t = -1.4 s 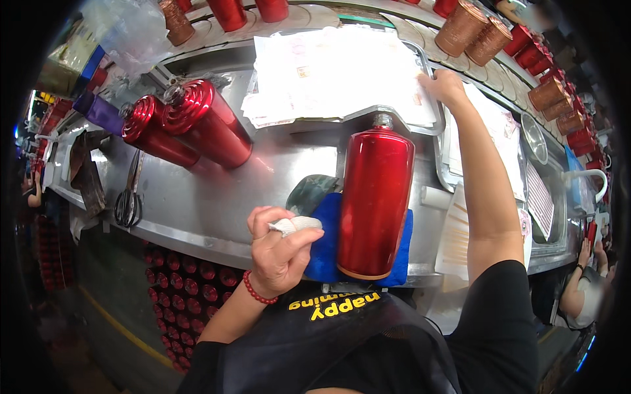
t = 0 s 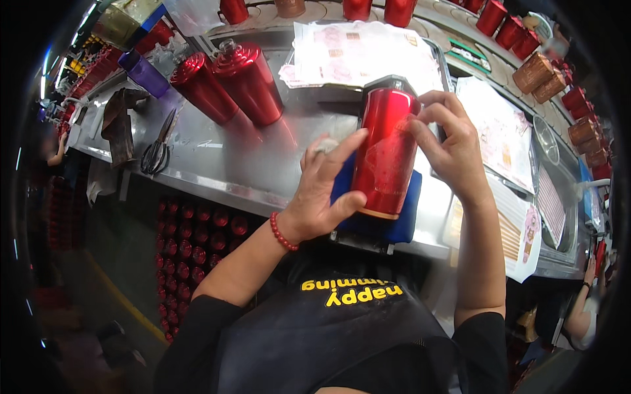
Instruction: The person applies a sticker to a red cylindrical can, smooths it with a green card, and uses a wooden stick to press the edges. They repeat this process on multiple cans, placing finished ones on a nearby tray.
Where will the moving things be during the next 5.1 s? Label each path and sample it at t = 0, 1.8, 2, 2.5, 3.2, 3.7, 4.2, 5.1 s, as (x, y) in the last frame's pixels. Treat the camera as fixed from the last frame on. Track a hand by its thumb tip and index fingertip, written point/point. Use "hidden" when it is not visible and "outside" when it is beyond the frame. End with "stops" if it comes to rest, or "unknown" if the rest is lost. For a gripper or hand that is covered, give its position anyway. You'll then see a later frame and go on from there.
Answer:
dark green scraper card: hidden hidden hidden hidden hidden (390, 240) (386, 240) (407, 231)
left hand: (372, 208)/(365, 137) (378, 172)/(389, 125) (378, 174)/(387, 126) (376, 183)/(387, 131) (377, 185)/(389, 130) (379, 185)/(389, 130) (376, 183)/(385, 128) (378, 186)/(389, 134)
right hand: (411, 124)/(419, 125) (394, 180)/(403, 133) (395, 182)/(401, 133) (395, 184)/(402, 134) (414, 180)/(431, 133) (400, 230)/(396, 204) (398, 230)/(396, 207) (391, 191)/(393, 155)

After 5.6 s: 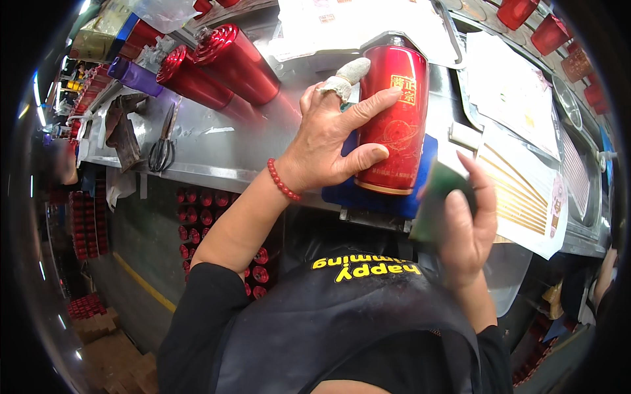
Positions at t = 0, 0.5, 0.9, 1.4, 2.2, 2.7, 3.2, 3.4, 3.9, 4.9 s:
dark green scraper card: (440, 201) (403, 216) (402, 216) (401, 216) (409, 145) (411, 98) (410, 157) (434, 186) (442, 154) (451, 96)
left hand: (389, 158)/(397, 96) (389, 158)/(398, 96) (388, 157)/(397, 94) (388, 157)/(394, 94) (386, 161)/(391, 98) (375, 148)/(355, 75) (379, 149)/(355, 86) (377, 150)/(352, 85) (376, 148)/(352, 84) (334, 119)/(317, 97)
right hand: (447, 193)/(448, 153) (417, 208)/(413, 178) (416, 208)/(414, 179) (416, 209)/(415, 179) (430, 150)/(444, 111) (416, 88)/(418, 74) (420, 179)/(423, 165) (424, 190)/(431, 176) (424, 189)/(403, 163) (440, 93)/(442, 84)

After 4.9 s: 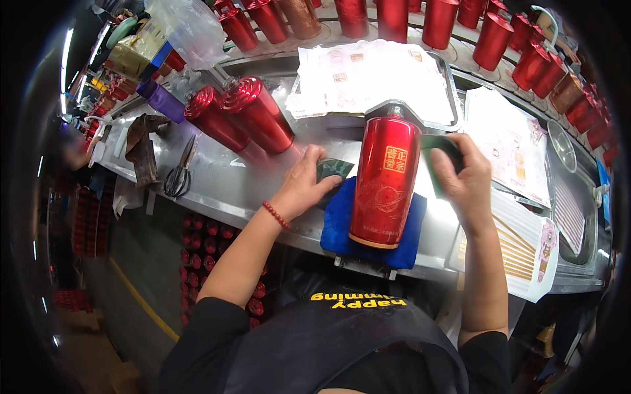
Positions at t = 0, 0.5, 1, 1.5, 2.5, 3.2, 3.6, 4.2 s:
dark green scraper card: (439, 161) (433, 201) (423, 204) (426, 194) (450, 237) (393, 204) (396, 210) (401, 221)
marbled green scraper card: (333, 173) (336, 180) (346, 181) (345, 174) hidden (345, 168) (345, 168) hidden
left hand: (337, 174)/(325, 153) (355, 164)/(352, 149) (363, 162)/(357, 145) (347, 161)/(345, 144) (406, 243)/(417, 203) (371, 238)/(351, 178) (374, 237)/(354, 180) (366, 237)/(391, 179)
right hand: (429, 158)/(432, 150) (434, 185)/(429, 182) (423, 184)/(425, 172) (430, 183)/(428, 173) (441, 237)/(448, 229) (407, 217)/(405, 206) (381, 237)/(372, 223) (402, 225)/(405, 211)

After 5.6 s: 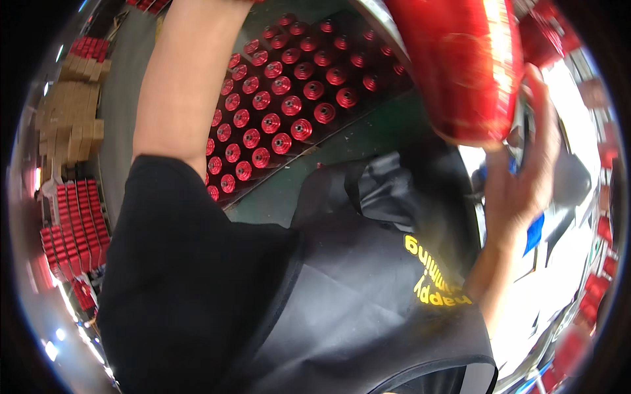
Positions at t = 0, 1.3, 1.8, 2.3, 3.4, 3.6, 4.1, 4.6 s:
right hand: (489, 123)/(531, 79) (415, 83)/(418, 59) (426, 78)/(423, 52) (430, 77)/(426, 52) (435, 88)/(434, 61) (433, 84)/(432, 59) (429, 86)/(431, 63) (431, 81)/(426, 52)

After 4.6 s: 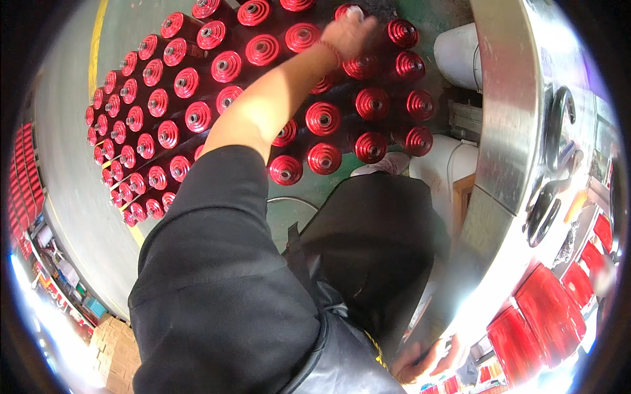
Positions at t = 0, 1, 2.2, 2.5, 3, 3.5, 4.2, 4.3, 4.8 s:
plain red metallic bottle: (548, 311) (548, 311) (438, 363) (446, 356) (441, 363) (446, 377) (439, 383) stops
left hand: (370, 37)/(367, 26) (384, 24)/outside (485, 371)/(476, 373) (499, 360)/(480, 366) (492, 360)/(478, 361) (415, 393)/(464, 378) (413, 379)/(443, 360) (416, 369)/(444, 354) (428, 340)/(447, 346)
right hand: (422, 346)/(446, 334) (398, 316)/(425, 307) (399, 381)/outside (407, 374)/(435, 388) (403, 381)/(431, 389) (403, 376)/(431, 386) (426, 383)/(435, 380) (428, 381)/(436, 377) (449, 358)/(452, 354)

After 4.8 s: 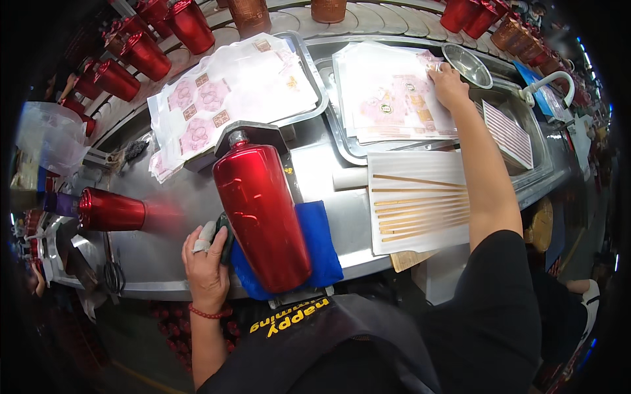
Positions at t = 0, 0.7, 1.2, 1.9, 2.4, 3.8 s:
clear sticker with large characters and round logo: (431, 67) (433, 70) (398, 109) (348, 103) (337, 112) (319, 176)
left hand: (218, 260)/(224, 229) (181, 251)/(174, 218) (408, 74)/(398, 62) (350, 71)/(325, 73) (277, 88)/(280, 103) (354, 139)/(345, 134)
right hand: (435, 82)/(432, 77) (444, 54)/(443, 50) (446, 64)/(447, 59) (361, 120)/(355, 126) (400, 103)/(403, 109) (365, 133)/(360, 124)

